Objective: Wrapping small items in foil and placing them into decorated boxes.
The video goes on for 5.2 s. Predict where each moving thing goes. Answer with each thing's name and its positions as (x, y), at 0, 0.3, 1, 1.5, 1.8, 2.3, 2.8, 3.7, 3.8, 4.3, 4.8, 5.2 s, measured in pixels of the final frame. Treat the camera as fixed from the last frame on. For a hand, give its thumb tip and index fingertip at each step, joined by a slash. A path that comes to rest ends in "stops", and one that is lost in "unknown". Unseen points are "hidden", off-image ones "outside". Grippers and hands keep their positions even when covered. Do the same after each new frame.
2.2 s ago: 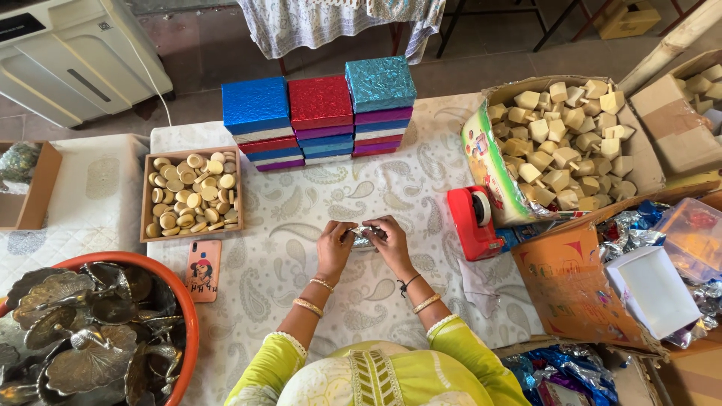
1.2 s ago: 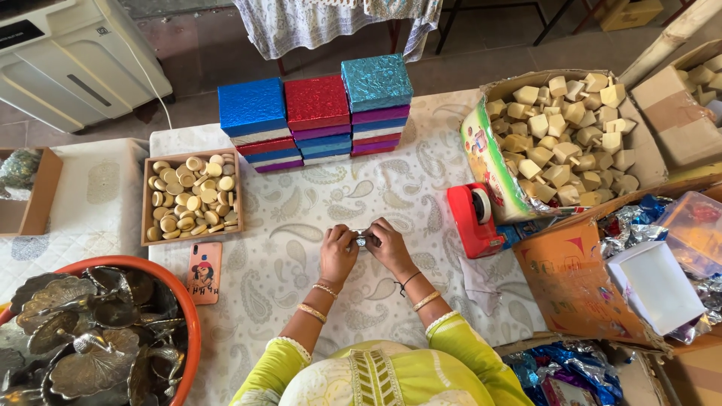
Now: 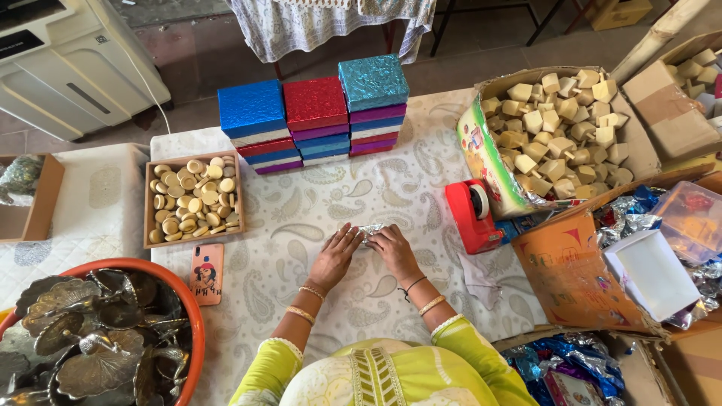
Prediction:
piece of clear tape: hidden hidden hidden hidden hidden (494, 239) (490, 245) (363, 230) (361, 229) (359, 230) hidden hidden
right hand: (368, 245)/(370, 238) (377, 242)/(383, 229) (506, 222)/(506, 221) (490, 226)/(493, 225) (497, 222)/(498, 220) (494, 240)/(496, 238) (493, 242)/(494, 242) (364, 237)/(368, 235) (361, 235)/(365, 233) (358, 234)/(363, 230) (361, 232)/(367, 222) (371, 238)/(382, 221)

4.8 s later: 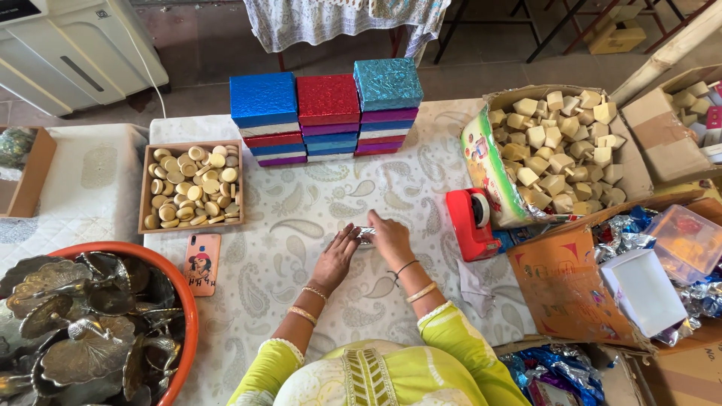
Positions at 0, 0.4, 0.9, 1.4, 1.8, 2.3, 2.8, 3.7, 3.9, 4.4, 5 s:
silver foil-wrapped box: (364, 235) (372, 234) (366, 239) (375, 240) (376, 242) (333, 157) (328, 87) stops
left hand: (346, 251)/(359, 239) (347, 250)/(360, 239) (357, 252)/(352, 226) (381, 280)/(391, 259) (356, 248)/(350, 230) (315, 174)/(302, 167) (310, 95)/(299, 97) (320, 139)/(306, 131) (343, 242)/(344, 240) (359, 316)/(361, 300) (356, 316)/(359, 300)
right hand: (364, 232)/(372, 223) (374, 239)/(386, 223) (389, 240)/(391, 233) (398, 253)/(392, 246) (399, 249)/(390, 238) (398, 266)/(397, 247) (398, 260)/(398, 244) (401, 260)/(400, 244) (401, 260)/(400, 244) (404, 273)/(405, 256) (426, 304)/(428, 286)

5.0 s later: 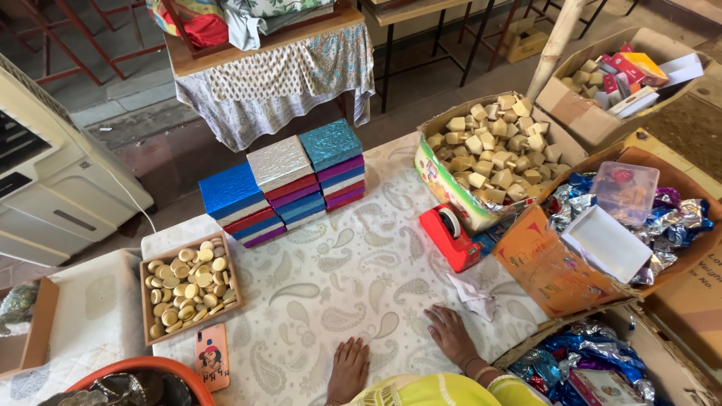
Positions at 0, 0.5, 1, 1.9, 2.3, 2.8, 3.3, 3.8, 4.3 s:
wooden spinning top: hidden hidden hidden hidden hidden (504, 142) (397, 301) (380, 290) (362, 276)
wooden spinning top: hidden hidden hidden hidden hidden hidden (415, 331) (372, 312) (347, 286)
left hand: (367, 362)/(366, 345) (369, 362)/(367, 341) (375, 362)/(370, 335) (380, 362)/(372, 337) (378, 360)/(369, 337) (378, 361)/(370, 337) (403, 338)/(387, 316) (367, 314)/(362, 312) (348, 294)/(336, 294)
right hand: (429, 329)/(425, 311) (434, 332)/(430, 314) (455, 282)/(452, 274) (495, 172)/(499, 158) (496, 171)/(497, 160) (509, 143)/(509, 150) (402, 301)/(408, 307) (379, 291)/(389, 294) (359, 286)/(370, 281)

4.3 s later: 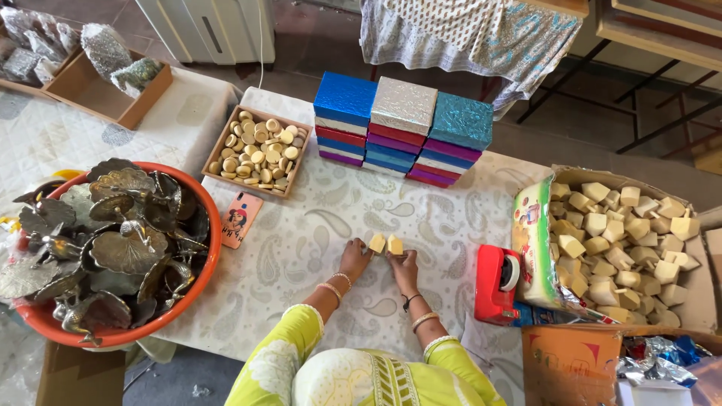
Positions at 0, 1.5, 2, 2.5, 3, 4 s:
small round wooden disc: hidden hidden hidden (356, 252) (379, 258) (379, 258)
small round wooden disc: hidden hidden hidden (349, 267) (359, 283) (367, 320)
small pale cloth rag: (476, 344) (476, 344) (476, 344) (476, 344) (477, 328) (376, 328)
left hand: (373, 249)/(363, 242) (247, 171)/(242, 153) (257, 165)/(242, 160) (350, 266)/(349, 259) (362, 289)/(364, 272) (369, 333)/(367, 322)
right hand: (388, 251)/(400, 254) (403, 285)/(407, 282) (403, 284)/(408, 281) (405, 277)/(411, 275) (463, 331)/(479, 321) (371, 338)/(375, 323)

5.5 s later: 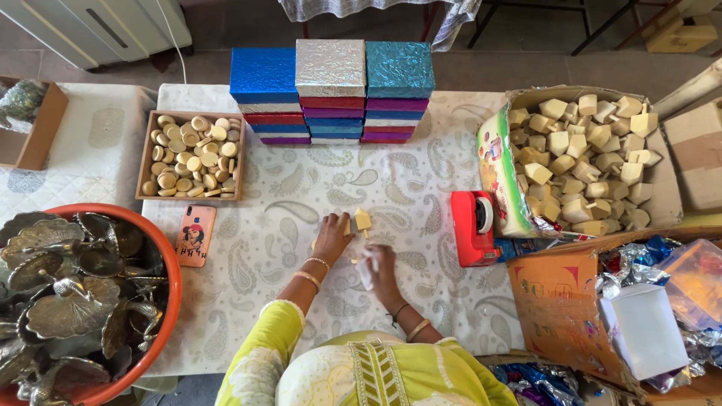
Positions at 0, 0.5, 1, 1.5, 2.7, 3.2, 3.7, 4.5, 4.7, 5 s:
wooden spinning top: (363, 220) (363, 220) (362, 223) (361, 226) (377, 224) stops
wooden spinning top: (346, 227) (358, 251) (333, 221) (342, 222) stops
small pale cloth rag: (365, 271) (364, 241) (351, 223) (361, 210) hidden hidden hidden hidden hidden hidden
left hand: (353, 236)/(348, 216) (362, 261)/(360, 243) (344, 236)/(341, 217) (346, 271)/(359, 261) (353, 303)/(359, 280) stops
right hand: (364, 259)/(364, 247) (370, 226)/(358, 228) (350, 218)/(352, 202) (363, 209)/(367, 208) (488, 267)/(501, 262) (498, 258)/(498, 254) (495, 252)/(500, 233) (498, 248)/(502, 233) (498, 244)/(505, 232) (500, 249)/(513, 230)

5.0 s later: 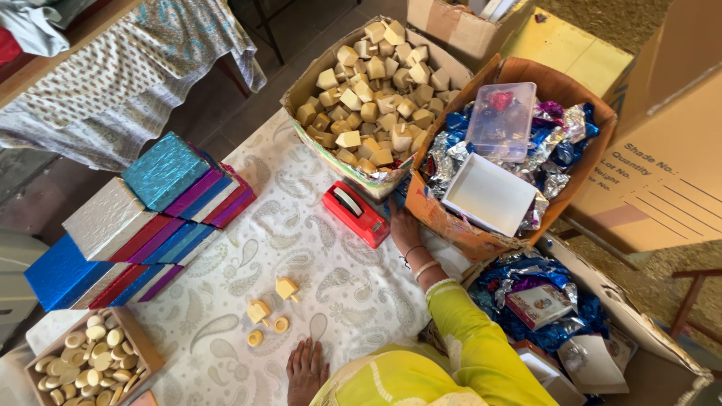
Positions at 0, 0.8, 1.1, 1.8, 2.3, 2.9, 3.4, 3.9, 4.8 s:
small pale cloth rag: hidden (416, 248) (416, 248) (416, 248) (416, 248) (415, 243) (304, 304) (287, 310) (335, 315)
orange and red printed box: hidden (533, 375) (533, 375) (537, 361) (443, 299) (314, 316) (317, 315) (320, 318) (291, 314)
left hand: (327, 362)/(317, 340) (330, 357)/(322, 336) (331, 356)/(324, 334) (332, 355)/(323, 334) (329, 341)/(330, 337) (308, 329)/(300, 313) (314, 329)/(298, 309) (318, 329)/(301, 311) (291, 326)/(278, 314)
right hand: (397, 217)/(393, 195) (551, 312)/(553, 306) (606, 393)/(605, 394) (531, 362)/(557, 336) (455, 316)/(456, 293) (397, 266)/(394, 246) (298, 352)/(277, 324) (272, 333)/(266, 327) (330, 326)/(322, 323)

